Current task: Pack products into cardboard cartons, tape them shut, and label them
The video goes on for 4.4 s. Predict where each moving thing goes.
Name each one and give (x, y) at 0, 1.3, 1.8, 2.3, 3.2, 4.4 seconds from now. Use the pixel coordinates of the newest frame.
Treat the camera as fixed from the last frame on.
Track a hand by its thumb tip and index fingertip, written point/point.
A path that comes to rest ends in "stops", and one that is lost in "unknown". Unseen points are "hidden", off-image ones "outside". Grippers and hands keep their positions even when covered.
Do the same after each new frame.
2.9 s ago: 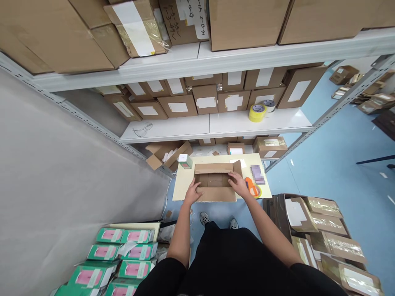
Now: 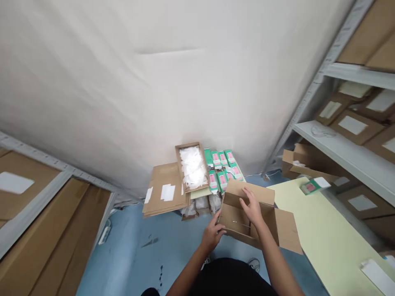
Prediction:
brown cardboard carton: (248, 215) (192, 208) (188, 209) (200, 208) (354, 237) (336, 207)
green and pink product box: (314, 186) (314, 186) (314, 186) (314, 186) (314, 186) (311, 175)
clear plastic air cushion: hidden (204, 170) (210, 162) (208, 214) (288, 217) (301, 215)
left hand: (224, 230)/(226, 230) (178, 231)/(180, 232) (173, 232)/(176, 232) (185, 231)/(187, 231) (299, 226)/(300, 227) (312, 175)/(314, 169)
right hand: (242, 198)/(241, 188) (197, 175)/(195, 171) (196, 170)/(194, 167) (202, 217)/(201, 206) (368, 260)/(387, 249) (327, 174)/(321, 174)

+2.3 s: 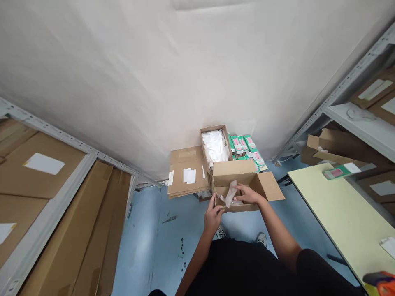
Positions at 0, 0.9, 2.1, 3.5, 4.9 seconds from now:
brown cardboard carton: (238, 189) outside (376, 190) (376, 190) (380, 201)
green and pink product box: (341, 171) (341, 171) (339, 160) (374, 158) (390, 199)
clear plastic air cushion: (230, 195) (312, 199) (321, 198) stops
left hand: (222, 209)/(224, 209) (336, 206)/(336, 207) (342, 159)/(344, 154) (350, 150)/(348, 150) (329, 191)/(331, 193)
right hand: (236, 198)/(232, 187) outside (361, 159)/(352, 159) outside outside

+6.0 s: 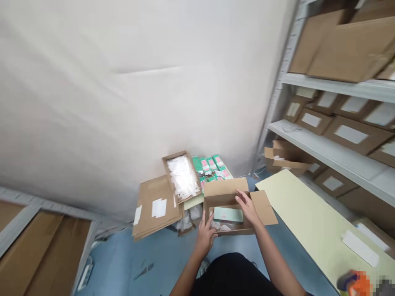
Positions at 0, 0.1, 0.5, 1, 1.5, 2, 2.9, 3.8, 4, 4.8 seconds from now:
brown cardboard carton: (229, 210) (214, 214) (185, 220) (186, 215) (185, 215) (182, 217) (219, 206) (305, 196) (313, 197) (312, 203)
green and pink product box: (228, 215) (213, 218) (180, 225) (184, 218) (182, 218) (179, 222) (218, 211) (296, 199) (305, 199) (306, 202)
clear plastic air cushion: (222, 226) (212, 230) (191, 238) (191, 235) (188, 234) (183, 236) (211, 221) (290, 195) (297, 192) (298, 185)
clear plastic air cushion: hidden hidden hidden (183, 177) (182, 172) (181, 183) (218, 206) (302, 195) (310, 195) (316, 201)
left hand: (215, 235)/(217, 235) (203, 239)/(205, 239) (175, 249)/(176, 250) (175, 242)/(177, 242) (173, 242)/(175, 243) (168, 246)/(172, 246) (205, 227)/(208, 230) (277, 197)/(279, 200) (285, 193)/(287, 197) (281, 191)/(287, 182)
right hand: (236, 197)/(235, 190) (217, 199)/(216, 192) (181, 195)/(183, 189) (178, 185)/(180, 175) (180, 176)/(180, 175) (173, 186)/(178, 184) (239, 208)/(237, 199) (333, 221)/(341, 215) (332, 222)/(343, 217) (336, 235)/(344, 241)

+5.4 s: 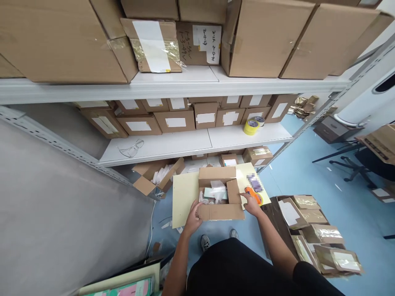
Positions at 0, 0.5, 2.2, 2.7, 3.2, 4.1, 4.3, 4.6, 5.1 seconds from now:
orange and blue tape dispenser: (253, 195) (253, 195) (249, 193) (250, 197) (242, 188) (213, 190) (213, 190) (216, 196) (236, 195)
left hand: (202, 219)/(203, 204) (201, 197)/(200, 194) (203, 188)/(199, 186) (203, 188)/(200, 186) (204, 189)/(200, 187) (204, 192)/(207, 193) (206, 192)/(208, 192) (211, 189)/(213, 192) (193, 179)/(193, 181)
right hand: (246, 206)/(238, 195) (244, 193)/(244, 186) (251, 194)/(251, 194) (248, 198)/(251, 196) (238, 191)/(239, 186) (210, 200)/(211, 196) (211, 201)/(211, 194) (213, 204)/(214, 192) (234, 200)/(237, 196)

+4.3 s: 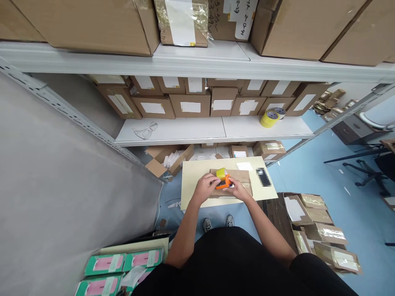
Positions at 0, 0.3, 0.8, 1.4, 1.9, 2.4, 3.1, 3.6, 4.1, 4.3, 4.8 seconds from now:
brown cardboard carton: (231, 183) (231, 183) (231, 183) (231, 183) (231, 183) (232, 183) (233, 182) (231, 181) (216, 178) (206, 180) (201, 181)
orange and blue tape dispenser: (223, 179) (228, 184) (246, 186) (237, 180) (237, 180) (237, 180) (264, 181) (264, 180) (237, 175) (217, 174) (204, 177)
left hand: (220, 180)/(221, 181) (225, 178)/(225, 181) (206, 167)/(206, 169) (205, 177)/(203, 182) (207, 179)/(204, 179) (213, 179)/(209, 177) (212, 178)/(209, 177) (208, 178)/(208, 178) (194, 179)/(194, 182) (186, 175)/(185, 175) (193, 173)/(194, 173)
right hand: (222, 190)/(223, 183) (224, 193)/(225, 181) (244, 192)/(247, 187) (235, 179)/(245, 183) (235, 179)/(245, 182) (235, 179)/(245, 181) (263, 180)/(272, 182) (262, 180)/(270, 182) (236, 174)/(245, 179) (215, 173)/(226, 173) (203, 176)/(212, 175)

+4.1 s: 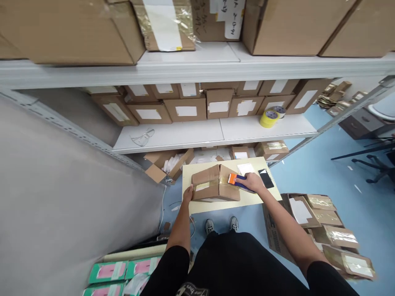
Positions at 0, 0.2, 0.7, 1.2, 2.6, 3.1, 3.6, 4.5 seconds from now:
brown cardboard carton: (215, 183) (204, 186) (198, 188) (230, 188) (206, 188) (229, 191) (233, 189) (204, 188)
orange and blue tape dispenser: (236, 179) (215, 179) (201, 183) (232, 183) (203, 182) (226, 186) (274, 196) (204, 181)
left hand: (193, 184)/(194, 186) (184, 180)/(184, 180) (190, 179)/(192, 179) (222, 176)/(223, 177) (192, 178)/(192, 178) (214, 181)/(213, 182) (216, 180)/(216, 183) (195, 177)/(195, 178)
right hand: (234, 179)/(244, 183) (212, 179)/(224, 178) (200, 183)/(210, 180) (232, 181)/(241, 182) (202, 182)/(210, 179) (226, 186)/(234, 184) (275, 196)/(283, 197) (203, 180)/(211, 176)

